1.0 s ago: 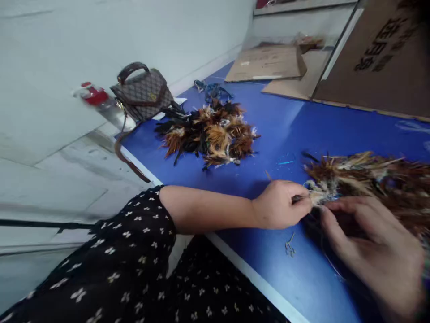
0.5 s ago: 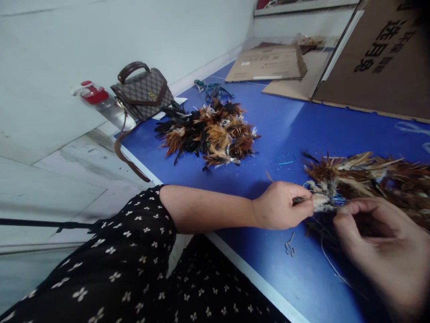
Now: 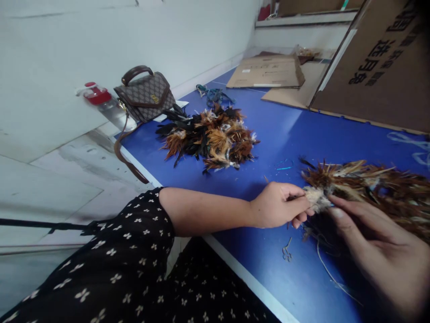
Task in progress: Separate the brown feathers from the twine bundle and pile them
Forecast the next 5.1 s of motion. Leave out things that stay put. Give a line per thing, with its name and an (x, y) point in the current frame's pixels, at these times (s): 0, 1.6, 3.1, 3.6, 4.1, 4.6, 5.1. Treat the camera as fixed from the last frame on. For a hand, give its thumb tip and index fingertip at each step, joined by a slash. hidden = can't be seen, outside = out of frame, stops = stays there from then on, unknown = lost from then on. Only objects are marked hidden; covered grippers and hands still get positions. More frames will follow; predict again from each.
small tied bunch of brown feathers: (316, 199) (310, 194) (313, 196) (313, 199) (318, 203) (316, 184) (311, 190)
left hand: (315, 202)/(311, 213) (318, 192)/(310, 204) (326, 195)/(312, 206) (321, 201)/(311, 215) (328, 205)/(320, 216) (312, 178)/(324, 185) (331, 192)/(316, 201)

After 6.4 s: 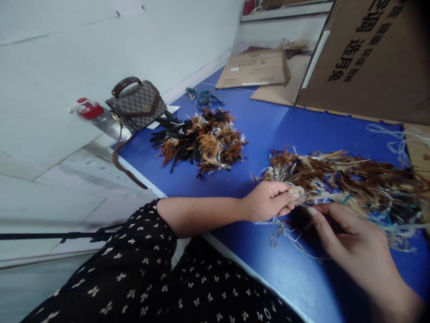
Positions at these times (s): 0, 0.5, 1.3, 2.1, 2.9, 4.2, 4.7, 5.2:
small tied bunch of brown feathers: (296, 194) (303, 239) (306, 255) (297, 218) (299, 199) (299, 199) (301, 204) (300, 204)
left hand: (303, 195)/(294, 205) (303, 249)/(290, 249) (305, 264)/(297, 262) (291, 223)/(283, 226) (314, 203)/(301, 207) (314, 202)/(300, 207) (293, 207)/(296, 212) (290, 207)/(292, 213)
right hand: (309, 212)/(308, 215) (302, 223)/(301, 232) (301, 229)/(294, 230) (301, 224)/(298, 225) (302, 219)/(297, 220) (297, 218)/(297, 226) (303, 222)/(304, 228) (305, 223)/(301, 224)

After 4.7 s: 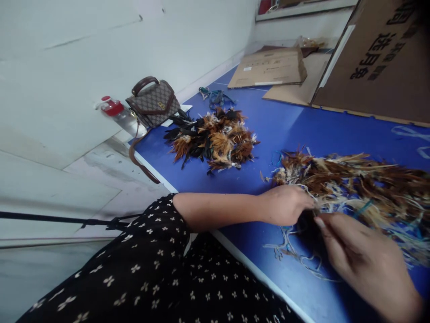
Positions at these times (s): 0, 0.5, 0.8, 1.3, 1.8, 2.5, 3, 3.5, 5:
small tied bunch of brown feathers: (315, 208) (314, 208) (319, 207) (316, 207) (320, 203) (323, 235) (314, 211) (325, 217) (309, 228)
left hand: (305, 211)/(309, 217) (303, 210)/(304, 217) (314, 208)/(312, 219) (311, 205)/(312, 209) (313, 203)/(317, 208) (311, 238)/(311, 245) (310, 218)/(302, 223) (330, 219)/(324, 226) (323, 224)/(326, 228)
right hand: (317, 227)/(318, 233) (319, 228)/(314, 229) (325, 220)/(324, 228) (326, 222)/(327, 233) (322, 223)/(326, 234) (326, 226)/(325, 236) (319, 224)/(315, 228) (332, 218)/(331, 232) (326, 215)/(319, 217)

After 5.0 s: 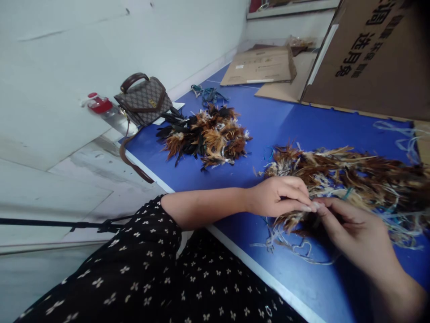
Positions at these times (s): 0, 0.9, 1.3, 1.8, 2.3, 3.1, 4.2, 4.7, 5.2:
small tied bunch of brown feathers: (299, 217) (306, 219) (293, 226) (324, 251) (419, 307) (409, 307) (391, 291) (374, 269) (358, 265)
left hand: (311, 212)/(314, 216) (313, 198)/(311, 204) (308, 207)/(312, 205) (364, 252)/(337, 235) outside/(429, 273) outside/(419, 278) outside/(411, 270) (423, 269)/(388, 253) (397, 264)/(382, 256)
right hand: (314, 204)/(308, 207) (316, 204)/(312, 202) (315, 218)/(314, 221) (355, 220)/(347, 221) outside outside/(420, 275) (423, 280)/(423, 277) (411, 275)/(407, 284) (396, 276)/(404, 299)

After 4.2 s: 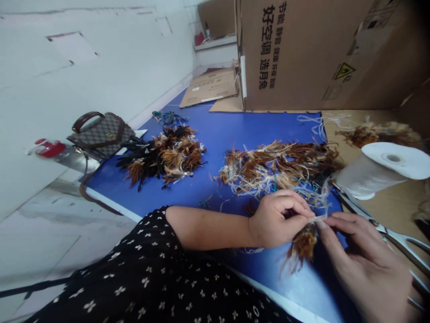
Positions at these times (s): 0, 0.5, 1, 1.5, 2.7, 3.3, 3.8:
small tied bunch of brown feathers: (304, 241) (298, 230) (291, 231) (280, 240) (301, 241) (307, 235) (307, 237)
left hand: (320, 221)/(311, 221) (316, 217)/(301, 213) (309, 220)/(299, 217) (305, 234)/(301, 229) (310, 236)/(305, 235) (306, 232)/(312, 236) (302, 225)/(309, 232)
right hand: (320, 226)/(321, 224) (321, 226)/(323, 234) (314, 230)/(324, 247) (307, 234)/(306, 236) (316, 235)/(309, 226) (314, 234)/(315, 225) (328, 231)/(333, 227)

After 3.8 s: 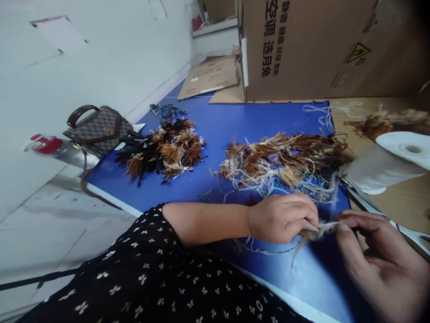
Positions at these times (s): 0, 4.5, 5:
small tied bunch of brown feathers: (312, 233) (191, 144) hidden
left hand: (307, 221)/(315, 229) (195, 146)/(199, 132) (232, 170)/(244, 168)
right hand: (336, 228)/(341, 224) (353, 167)/(350, 159) (322, 162)/(327, 163)

